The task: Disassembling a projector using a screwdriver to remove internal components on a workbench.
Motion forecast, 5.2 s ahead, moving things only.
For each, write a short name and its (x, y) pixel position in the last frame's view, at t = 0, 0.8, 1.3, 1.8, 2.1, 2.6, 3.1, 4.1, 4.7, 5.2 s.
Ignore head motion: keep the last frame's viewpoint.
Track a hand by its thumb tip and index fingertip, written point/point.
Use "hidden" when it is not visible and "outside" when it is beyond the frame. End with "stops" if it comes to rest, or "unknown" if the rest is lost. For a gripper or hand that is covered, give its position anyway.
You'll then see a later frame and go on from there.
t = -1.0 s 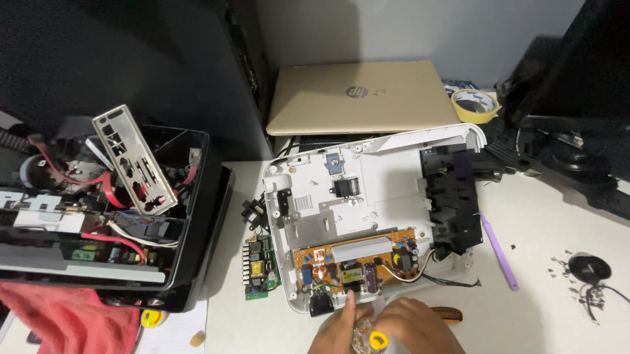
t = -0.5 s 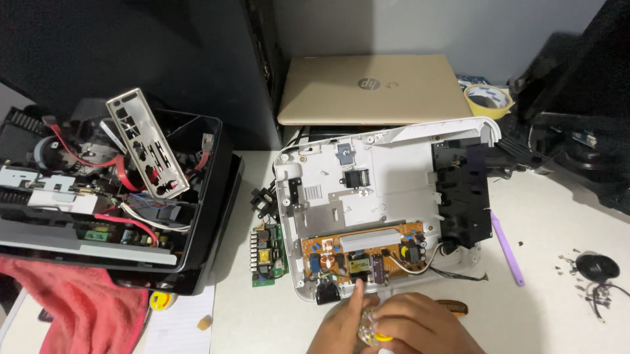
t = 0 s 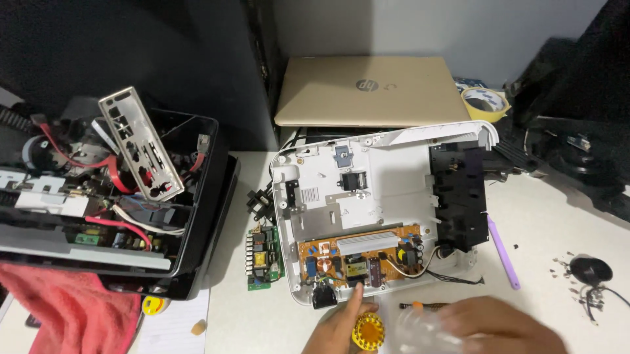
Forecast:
yellow screwdriver bit holder: (368, 331) (367, 336) (365, 334) (381, 332) (385, 328) (387, 332) (391, 327) (390, 328) (349, 325) (349, 325)
clear plastic cover with yellow cap: (425, 332) (498, 322) stops
left hand: outside/(360, 280) (381, 351)/(368, 293) (380, 351)/(372, 304) outside/(381, 295) outside/(379, 287) outside/(386, 296) outside/(385, 295) (413, 343)/(382, 298) (360, 337)/(332, 298) (405, 348)/(388, 349)
right hand: outside/(461, 339) (516, 341)/(515, 296) outside/(415, 339) (388, 343)/(385, 299) outside/(386, 304) outside/(392, 303) (389, 352)/(391, 304) unknown

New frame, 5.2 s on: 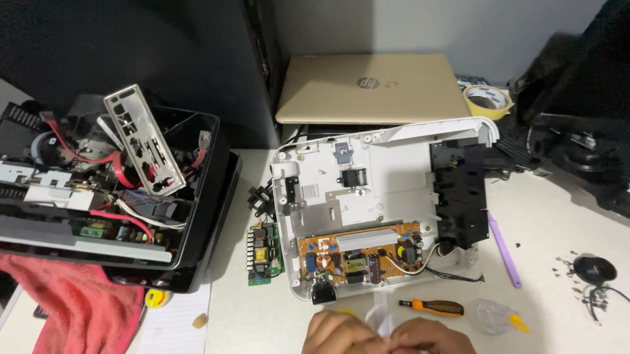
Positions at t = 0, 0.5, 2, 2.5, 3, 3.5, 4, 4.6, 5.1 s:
yellow screwdriver bit holder: (344, 313) (344, 313) (344, 313) (347, 332) (374, 329) (367, 328) (353, 326) (347, 325) (346, 324)
clear plastic cover with yellow cap: (497, 318) (497, 318) (497, 318) (497, 318) (451, 329) (380, 327) (359, 327) (342, 323) (342, 324)
orange and black screwdriver: (433, 307) (421, 309) (395, 351) (572, 332) (505, 343) outside (355, 346) (306, 347) (313, 340)
small metal screwdriver bit: hidden (357, 331) (381, 348) hidden hidden hidden hidden hidden hidden
left hand: (402, 342)/(386, 343) (357, 327)/(355, 326) outside/(389, 325) outside/(343, 294) (384, 348)/(371, 297) (381, 343)/(366, 291) (371, 344)/(348, 280) (362, 343)/(339, 278) (365, 341)/(335, 276)
right hand: (397, 352)/(394, 341) (415, 312)/(410, 297) (407, 353)/(402, 341) (518, 312)/(540, 313) (455, 336)/(461, 307) (392, 342)/(399, 332) (372, 340)/(371, 329) (356, 347)/(360, 337) (352, 346)/(356, 330)

